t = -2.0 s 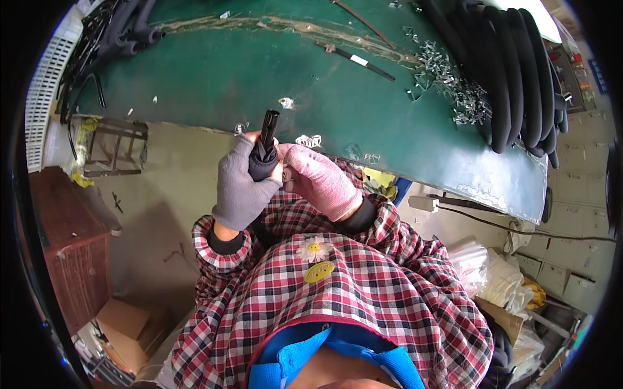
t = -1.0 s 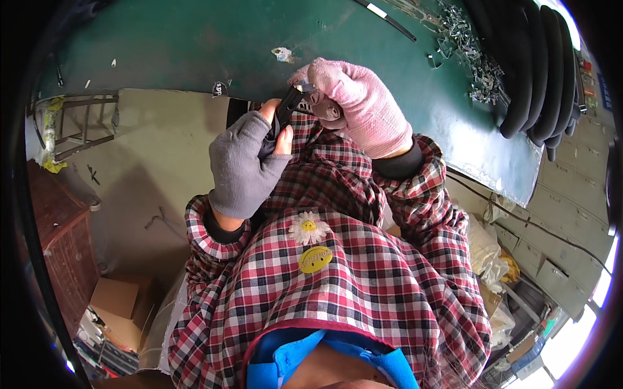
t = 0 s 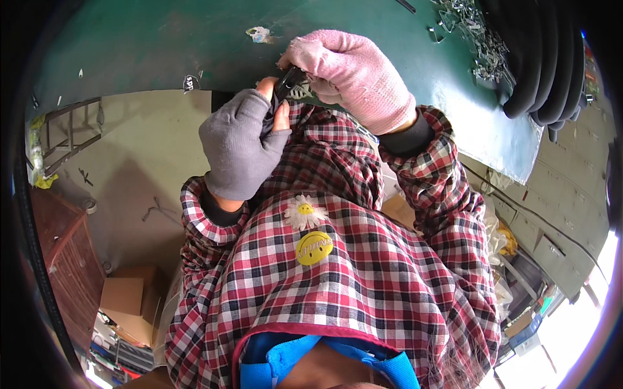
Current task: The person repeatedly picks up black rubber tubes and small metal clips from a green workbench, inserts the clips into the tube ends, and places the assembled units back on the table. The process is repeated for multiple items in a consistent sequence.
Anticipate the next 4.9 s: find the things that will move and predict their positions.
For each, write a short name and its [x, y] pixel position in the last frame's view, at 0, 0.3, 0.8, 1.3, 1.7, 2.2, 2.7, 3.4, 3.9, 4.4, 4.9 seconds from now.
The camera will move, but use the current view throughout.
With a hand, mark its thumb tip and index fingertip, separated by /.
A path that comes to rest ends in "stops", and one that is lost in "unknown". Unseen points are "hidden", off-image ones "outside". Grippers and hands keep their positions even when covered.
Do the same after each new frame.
black foam-covered bent tube: [275, 105] [256, 96] [246, 101] [259, 99] [272, 120] [281, 118] [268, 109] [179, 250] outside [564, 41] hidden
flat metal insertion tool with black handle: [405, 5] outside [340, 41] [314, 61] [326, 82] [319, 89] [296, 82] [326, 2] [335, 3] [344, 4] [344, 4]
small metal spring clip: [296, 68] [279, 57] [273, 66] [280, 74] [291, 96] hidden hidden hidden hidden hidden hidden
left hand: [283, 105]/[275, 81] [263, 101]/[259, 65] [250, 105]/[258, 66] [253, 115]/[264, 75] [270, 143]/[279, 94] [275, 143]/[286, 97] [261, 124]/[271, 85] [143, 242]/[122, 196] unknown
right hand: [297, 55]/[287, 68] outside [351, 43]/[352, 35] [321, 65]/[321, 60] [333, 86]/[333, 73] [329, 89]/[345, 82] [308, 78]/[323, 73] [330, 20]/[340, 9] [497, 140]/[533, 124] [573, 81]/[580, 81] unknown

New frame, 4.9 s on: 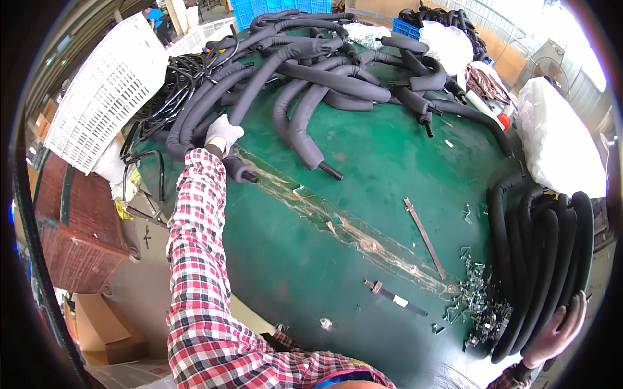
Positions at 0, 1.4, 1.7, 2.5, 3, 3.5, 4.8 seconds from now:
black foam-covered bent tube: [265, 72] [303, 369] [305, 363] [282, 345] [286, 355] [276, 364] [313, 357]
small metal spring clip: hidden [438, 337] [434, 325] hidden hidden hidden [332, 345]
left hand: [240, 131]/[231, 120] [295, 358]/[301, 327] [295, 348]/[300, 327] [296, 343]/[285, 323] [297, 355]/[292, 334] [290, 357]/[284, 339] [321, 352]/[320, 334]
right hand: [562, 309]/[573, 295] [426, 353]/[430, 347] [430, 323]/[435, 324] [298, 343]/[302, 343] [310, 351]/[304, 347] [298, 353]/[289, 339] [342, 341]/[331, 333]

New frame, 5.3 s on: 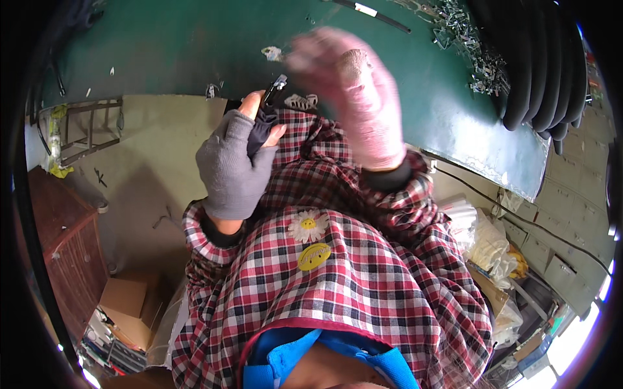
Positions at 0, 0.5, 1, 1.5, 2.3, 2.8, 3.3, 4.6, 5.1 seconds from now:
black foam-covered bent tube: [261, 126] [249, 124] [255, 124] [265, 141] [271, 144] [269, 141] [207, 159] [252, 171] [248, 168]
flat metal insertion tool with black handle: [365, 10] [354, 33] [321, 75] [319, 84] [312, 94] [298, 101] [364, 66] [383, 33] [383, 33]
small metal spring clip: [281, 80] [272, 86] [277, 87] [288, 102] hidden hidden hidden hidden hidden
left hand: [280, 128]/[262, 89] [263, 126]/[255, 88] [271, 127]/[264, 87] [273, 145]/[273, 100] [277, 147]/[280, 105] [272, 146]/[277, 104] [241, 170]/[224, 131] [275, 171]/[269, 139] [272, 173]/[260, 143]
right hand: [340, 55]/[318, 46] [359, 31]/[362, 28] [326, 76]/[326, 71] [324, 85]/[334, 81] [319, 93]/[345, 83] [306, 95]/[332, 84] [358, 66]/[374, 66] [442, 101]/[447, 92] [446, 84]/[441, 81]

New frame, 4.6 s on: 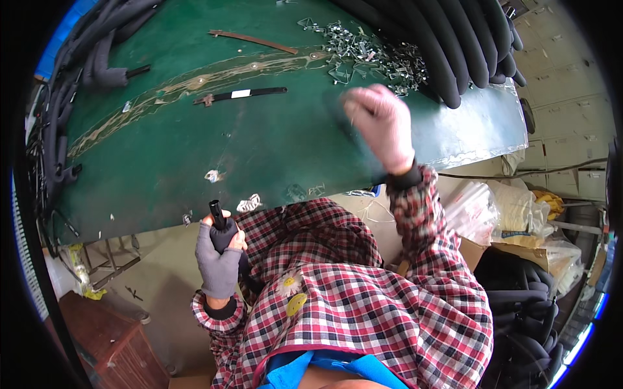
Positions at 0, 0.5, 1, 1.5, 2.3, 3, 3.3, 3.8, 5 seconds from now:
black foam-covered bent tube: [224, 235] [219, 234] [213, 247] [216, 250] [225, 244] [240, 236] [228, 225] [222, 228] [223, 213]
flat metal insertion tool with black handle: [239, 94] [239, 94] [239, 94] [239, 94] [239, 94] [239, 94] [239, 94] [244, 111] [247, 171]
small metal spring clip: hidden [352, 93] [232, 225] [234, 227] [246, 206] [236, 200] [233, 198] [224, 198] [230, 189]
left hand: [241, 230]/[227, 209] [239, 232]/[221, 214] [231, 234]/[217, 221] [236, 238]/[220, 227] [242, 230]/[226, 217] [251, 221]/[240, 214] [243, 220]/[233, 208] [234, 222]/[216, 200] [236, 211]/[221, 191]
right hand: [339, 112]/[339, 103] [342, 95]/[340, 95] [239, 232]/[231, 224] [241, 222]/[230, 215] [243, 210]/[234, 196] [236, 204]/[229, 208] [233, 188]/[223, 171] [244, 106]/[243, 103] [246, 173]/[249, 166]

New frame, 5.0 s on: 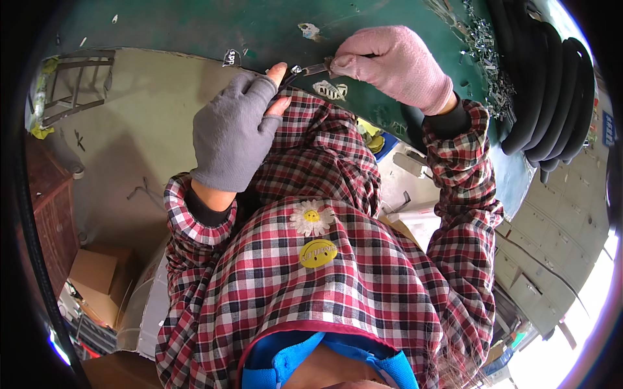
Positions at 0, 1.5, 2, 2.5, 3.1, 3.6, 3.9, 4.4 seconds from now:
black foam-covered bent tube: [278, 93] [289, 102] [152, 227] outside [552, 51] [548, 56] stops
flat metal insertion tool with black handle: [333, 66] [325, 45] [409, 6] stops
left hand: [284, 100]/[283, 66] [285, 114]/[290, 83] unknown
right hand: [336, 67]/[338, 63] [318, 87]/[326, 81] [310, 94]/[329, 44] [506, 137]/[535, 122] [553, 106]/[568, 116] [511, 30]/[538, 35] [159, 154]/outside [417, 14]/outside

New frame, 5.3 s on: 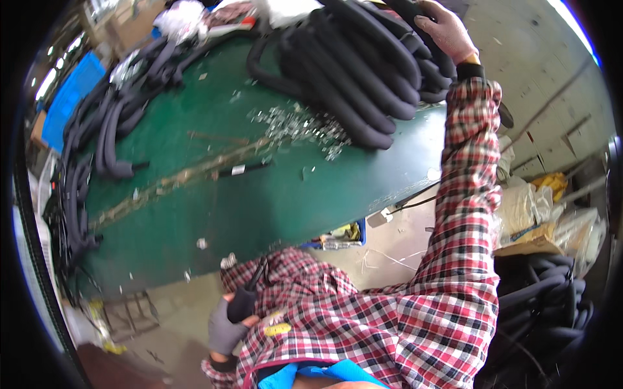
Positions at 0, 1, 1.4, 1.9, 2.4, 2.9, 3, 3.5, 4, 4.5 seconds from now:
black foam-covered bent tube: [241, 303] [234, 305] [231, 286] [211, 284] [217, 290] [222, 298] [225, 297] [231, 298] [245, 293] [252, 290]
small metal spring clip: [307, 172] [307, 172] [307, 172] [267, 200] [245, 248] [227, 292] [231, 289] [232, 285] [221, 260] hidden
left hand: [256, 318]/[236, 298] [247, 302]/[225, 295] [242, 282]/[227, 275] [227, 282]/[218, 274] [231, 289]/[218, 283] [237, 295]/[220, 287] [239, 294]/[221, 286] [244, 293]/[222, 283] [256, 288]/[231, 280] [266, 283]/[236, 278]
right hand: [417, 23]/[411, 9] [223, 262]/[230, 273] [232, 245]/[232, 242] [275, 196]/[273, 193] [236, 285]/[228, 282] [234, 275]/[234, 286] [234, 276]/[236, 291] [243, 277]/[240, 279] [231, 242]/[227, 254] [237, 244]/[231, 254]

